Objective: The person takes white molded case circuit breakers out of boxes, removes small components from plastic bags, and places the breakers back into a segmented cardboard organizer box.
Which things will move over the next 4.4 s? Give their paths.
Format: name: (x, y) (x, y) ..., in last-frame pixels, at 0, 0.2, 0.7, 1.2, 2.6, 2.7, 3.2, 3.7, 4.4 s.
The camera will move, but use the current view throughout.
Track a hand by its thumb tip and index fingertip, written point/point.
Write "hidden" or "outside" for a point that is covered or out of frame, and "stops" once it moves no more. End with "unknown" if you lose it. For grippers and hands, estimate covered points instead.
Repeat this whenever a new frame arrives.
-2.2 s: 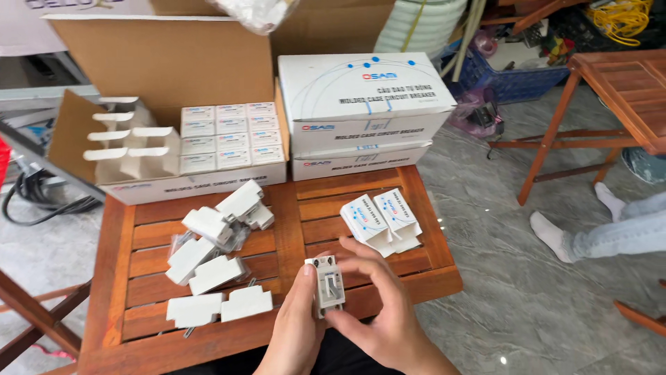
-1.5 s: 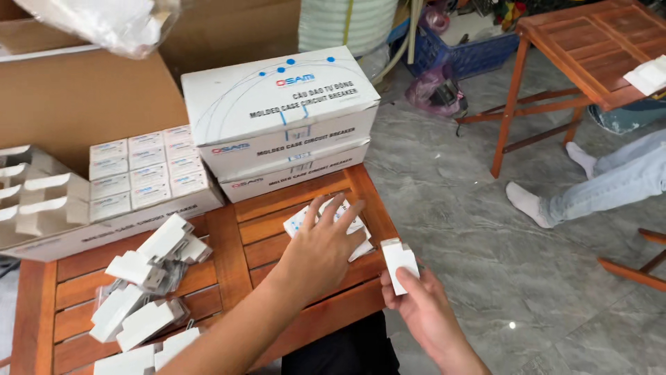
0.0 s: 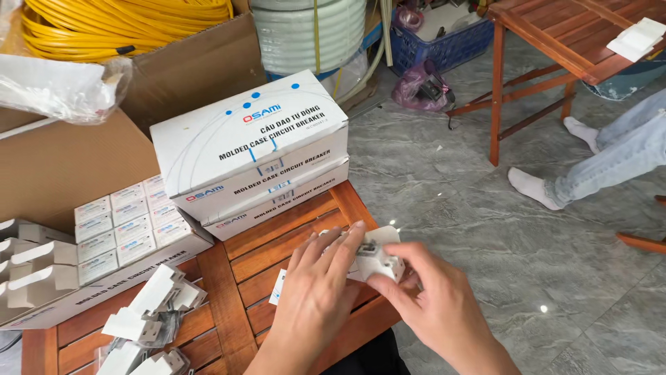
white circuit breaker: (377, 264) (365, 244) (333, 218) (307, 223) stops
small white OSAMI box: (359, 255) (359, 242) (331, 214) (302, 225) stops
small clear bag of screws: hidden hidden hidden hidden (227, 364) (233, 371) outside (232, 373) (241, 370)
left hand: (344, 279)/(359, 225) (344, 267)/(345, 216) (336, 238)/(316, 193) (238, 296)/(234, 280) (224, 361)/(224, 362) (223, 372)/(225, 367) outside outside outside/(239, 370)
right hand: (372, 281)/(385, 255) (362, 265)/(369, 236) (335, 236)/(334, 217) (307, 237)/(301, 229) (250, 365)/(244, 342) (248, 370)/(245, 348) outside/(230, 370) (241, 366)/(241, 369) (258, 354)/(254, 351)

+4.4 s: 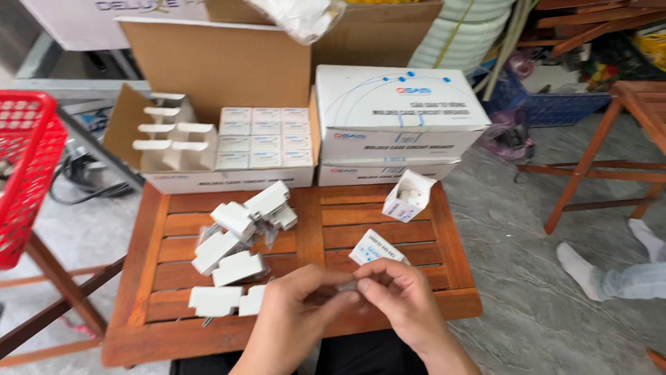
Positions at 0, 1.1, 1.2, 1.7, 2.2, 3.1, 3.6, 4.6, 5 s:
white circuit breaker: (267, 199) (267, 199) (267, 199) (267, 199) (267, 199) (267, 199) (267, 199) (290, 207) (348, 276)
small white OSAMI box: (407, 197) (407, 197) (407, 197) (412, 200) (411, 200) (393, 202) stops
small white OSAMI box: (376, 251) (376, 251) (376, 251) (376, 251) (376, 251) (398, 270) (377, 252) stops
left hand: (357, 295)/(357, 283) (378, 276)/(380, 262) (380, 253)/(376, 243) (402, 216)/(410, 195) (390, 205)/(407, 194) (364, 259)/(391, 242) (390, 276)/(354, 247) (287, 227)/(282, 190) (352, 297)/(348, 262)
right hand: (359, 281)/(354, 278) (423, 188)/(419, 184) (447, 190)/(442, 184) (425, 202)/(421, 188) (421, 204)/(417, 197) (405, 196)/(406, 196) (377, 287)/(389, 236) (404, 279)/(425, 230) (363, 307)/(368, 264)

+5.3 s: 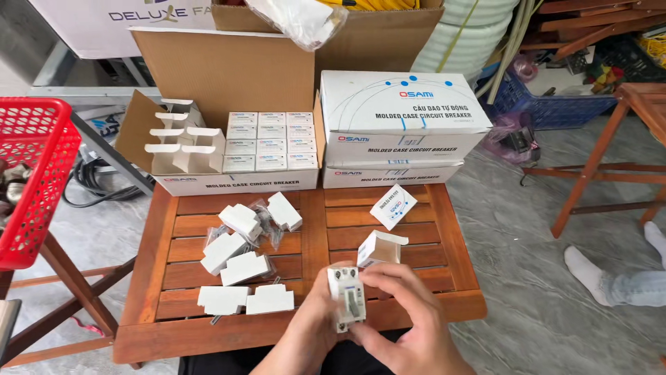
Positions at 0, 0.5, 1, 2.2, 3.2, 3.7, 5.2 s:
white circuit breaker: (347, 297) (357, 309) (357, 304) (364, 302) (399, 301) (394, 299) (384, 301)
left hand: (340, 301)/(356, 267) (347, 281)/(370, 285) (346, 278)/(370, 297) (351, 280)/(373, 275) (384, 311)/(380, 284) (369, 289)/(389, 289) (376, 303)/(377, 283)
right hand: (352, 320)/(358, 276) (361, 306)/(365, 301) (353, 329)/(369, 324) (357, 328)/(370, 294) (417, 309)/(401, 285) (400, 316)/(402, 274) (396, 326)/(398, 290)

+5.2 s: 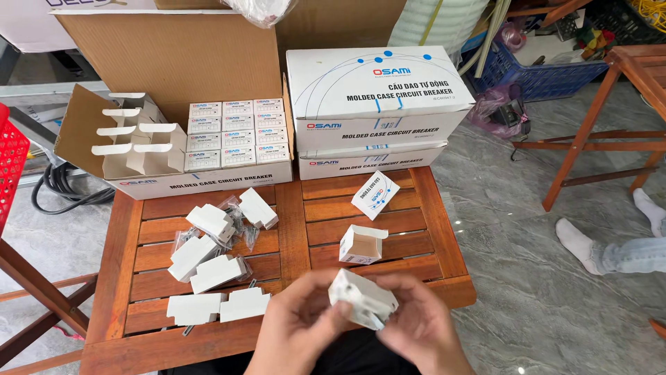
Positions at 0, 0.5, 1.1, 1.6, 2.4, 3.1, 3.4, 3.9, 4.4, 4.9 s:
white circuit breaker: (362, 299) (383, 311) (381, 248) (378, 245) (369, 250) stops
small white OSAMI box: (362, 245) (362, 245) (349, 253) (364, 244) stops
small clear bag of screws: hidden hidden hidden hidden hidden hidden (234, 212) (317, 292) (335, 296) (331, 302)
left hand: (350, 304)/(353, 281) (349, 262)/(358, 240) (348, 262)/(346, 251) (348, 262)/(347, 241) (251, 221)/(248, 205) (244, 228)/(235, 220) (238, 245)/(246, 254) (307, 293)/(309, 289) (328, 304)/(327, 301) (333, 314)/(340, 301)
right hand: (375, 324)/(377, 285) (393, 323)/(383, 292) (386, 256)/(382, 235) (379, 261)/(377, 228) (399, 253)/(397, 248) (375, 312)/(372, 313) (351, 327)/(350, 326) (341, 310)/(342, 268) (345, 297)/(341, 286) (343, 294)/(344, 296)

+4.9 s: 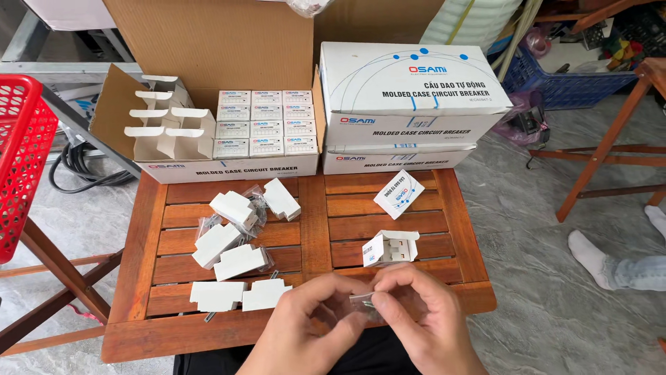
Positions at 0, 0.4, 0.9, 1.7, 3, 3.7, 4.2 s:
small clear bag of screws: (363, 300) (363, 306) (369, 298) (356, 294) (360, 299) (362, 298) (364, 286)
left hand: (365, 313)/(371, 300) (362, 316)/(364, 311) (364, 299)/(360, 305) (350, 290)/(345, 303) (358, 304)/(361, 312) (364, 302)/(368, 300) (367, 303)/(366, 298)
right hand: (376, 294)/(376, 296) (375, 295)/(375, 295) (378, 293)/(377, 279) (374, 317)/(365, 290) (369, 306)/(356, 296) (370, 298)/(368, 298) (372, 291)/(371, 288)

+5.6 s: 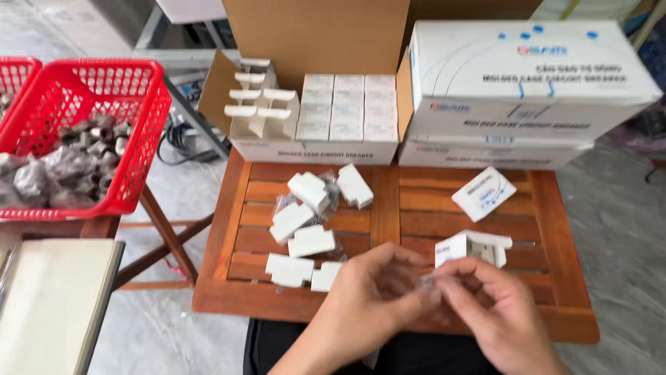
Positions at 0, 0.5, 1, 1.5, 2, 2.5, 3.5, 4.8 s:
small white OSAMI box: (484, 194) (484, 194) (484, 194) (484, 194) (484, 194) (484, 194) (484, 194) (527, 214)
small white OSAMI box: (471, 252) (471, 252) (471, 252) (472, 251) (474, 244) (471, 253) (468, 256) (398, 244)
small clear bag of screws: (430, 285) (429, 294) (474, 303) (467, 255) hidden hidden hidden hidden
left hand: (438, 291)/(425, 269) (428, 287)/(421, 290) (468, 300)/(467, 305) (448, 252)/(461, 246) (461, 265)/(450, 249) (464, 262)/(459, 259) (441, 262)/(457, 257) (400, 237)/(402, 221)
right hand: (441, 282)/(434, 283) (437, 299)/(429, 288) (477, 307)/(475, 302) (479, 261)/(471, 249) (477, 252)/(464, 245) (489, 257)/(483, 240) (474, 276)/(475, 259) (543, 216)/(524, 186)

